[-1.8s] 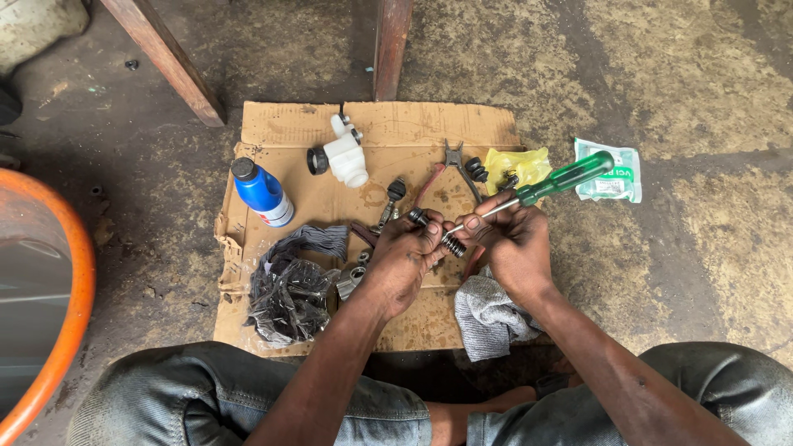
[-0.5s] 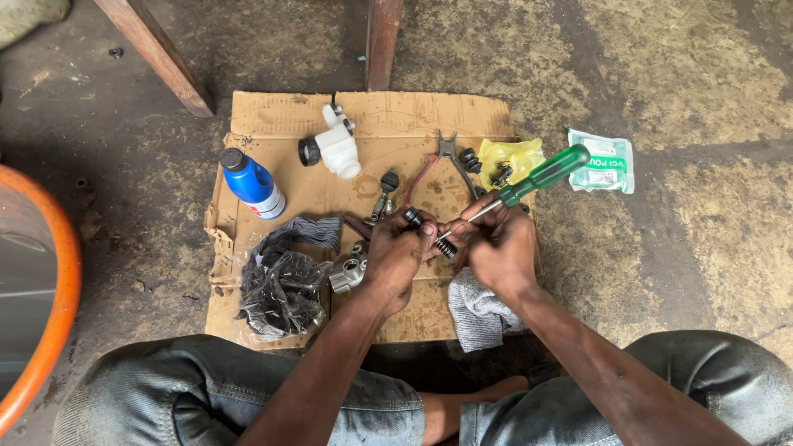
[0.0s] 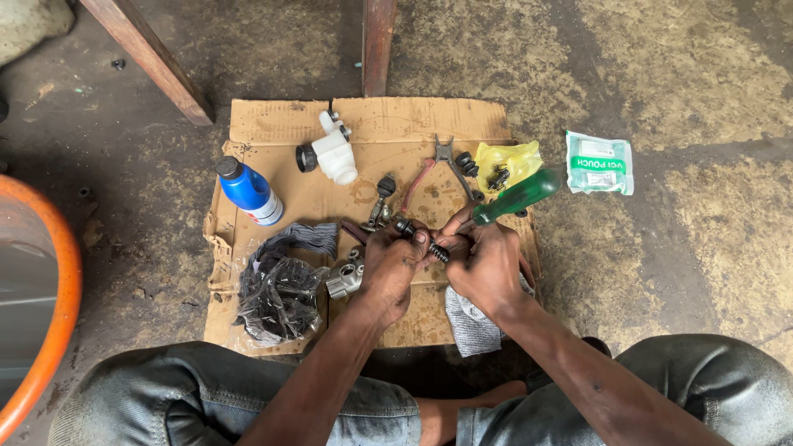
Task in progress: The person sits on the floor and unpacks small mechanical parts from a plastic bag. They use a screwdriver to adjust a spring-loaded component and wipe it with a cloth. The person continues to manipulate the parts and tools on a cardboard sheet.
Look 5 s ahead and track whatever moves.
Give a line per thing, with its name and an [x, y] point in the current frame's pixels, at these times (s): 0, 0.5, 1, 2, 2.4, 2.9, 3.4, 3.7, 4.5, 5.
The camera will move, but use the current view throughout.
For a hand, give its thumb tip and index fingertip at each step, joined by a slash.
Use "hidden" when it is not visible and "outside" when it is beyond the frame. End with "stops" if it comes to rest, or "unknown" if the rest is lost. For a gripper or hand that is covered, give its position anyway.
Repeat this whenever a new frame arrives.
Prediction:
green-handled screwdriver: [493, 209] [514, 189] [504, 201] [514, 189] [530, 181] [506, 187] [499, 191] [540, 173] [499, 193] [521, 182]
right hand: [458, 239]/[448, 231] [455, 223]/[458, 220] [463, 224]/[459, 225] [456, 225]/[463, 223] [474, 218]/[474, 219] [453, 227]/[461, 222] [468, 228]/[460, 221] [486, 213]/[487, 207] [469, 236]/[458, 232] [466, 220]/[472, 213]

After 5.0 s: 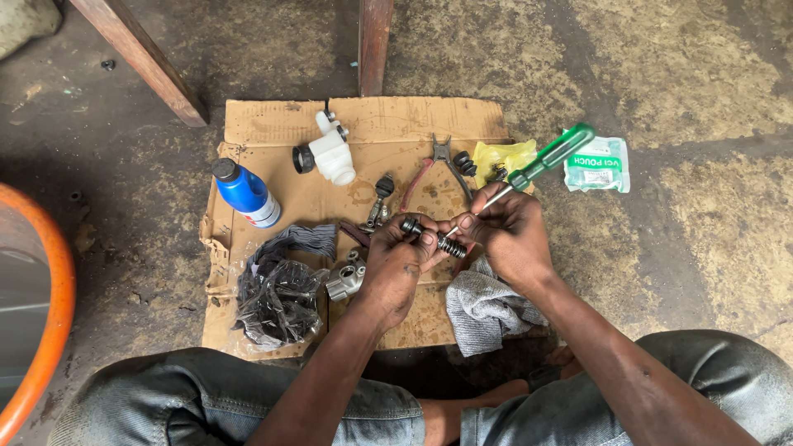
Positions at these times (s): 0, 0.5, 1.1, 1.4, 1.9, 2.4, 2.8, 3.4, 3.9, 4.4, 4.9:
green-handled screwdriver: [520, 180] [502, 184] [512, 190] [442, 260] [438, 299] stops
black piston with spring: [434, 238] [436, 252] [429, 246] [407, 231] [412, 228] [442, 243] [432, 244] [415, 244] [433, 253] [437, 260] [461, 253]
light grey cloth: [489, 310] [489, 310] [489, 310] [486, 322] [470, 249] [467, 244] [440, 251] [450, 253] [480, 260] [533, 319] [533, 319]
silver metal cylinder body: [349, 280] [349, 280] [349, 280] [349, 280] [349, 280] [349, 280] [349, 280] [349, 280] [349, 280] [349, 280] [389, 266]
left hand: [432, 231]/[436, 232] [436, 245]/[442, 242] [426, 244]/[430, 237] [406, 228]/[412, 222] [406, 221]/[411, 220] [441, 222]/[466, 243] [401, 212]/[432, 225] [409, 222]/[423, 219] [437, 246]/[452, 242] [453, 269]/[448, 247] [397, 289]/[381, 248]
right hand: [465, 219]/[471, 212] [457, 232]/[464, 227] [463, 228]/[463, 226] [451, 298]/[455, 285] [468, 238]/[462, 233] [465, 227]/[458, 224] [425, 267]/[430, 230] [448, 265]/[437, 249] [474, 234]/[467, 225] [435, 247]/[426, 244] [433, 263]/[438, 263]

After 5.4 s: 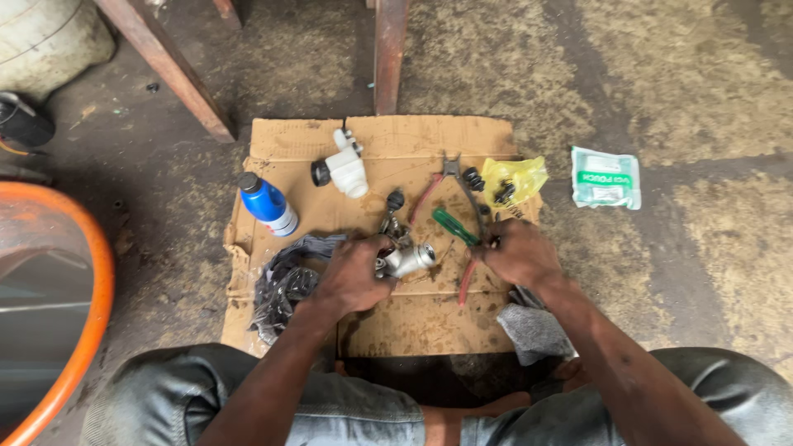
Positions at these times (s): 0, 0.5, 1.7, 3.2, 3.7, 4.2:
green-handled screwdriver: [470, 239] [488, 265] [471, 252] stops
black piston with spring: [493, 243] [501, 242] [488, 269] [463, 260] [458, 274] [477, 305]
light grey cloth: [535, 332] [535, 332] [440, 304] stops
silver metal cylinder body: [394, 263] [378, 276] [377, 277] [369, 279] [382, 309] [375, 286]
left hand: [392, 288]/[391, 255] [365, 276]/[382, 251] [359, 297]/[369, 264] [379, 309]/[370, 279] [404, 330]/[400, 318] [391, 289]/[388, 258]
right hand: [472, 256]/[479, 256] [477, 256]/[491, 254] [473, 294]/[464, 290] [447, 262]/[433, 240] [425, 280]/[417, 232] [442, 263]/[429, 251]

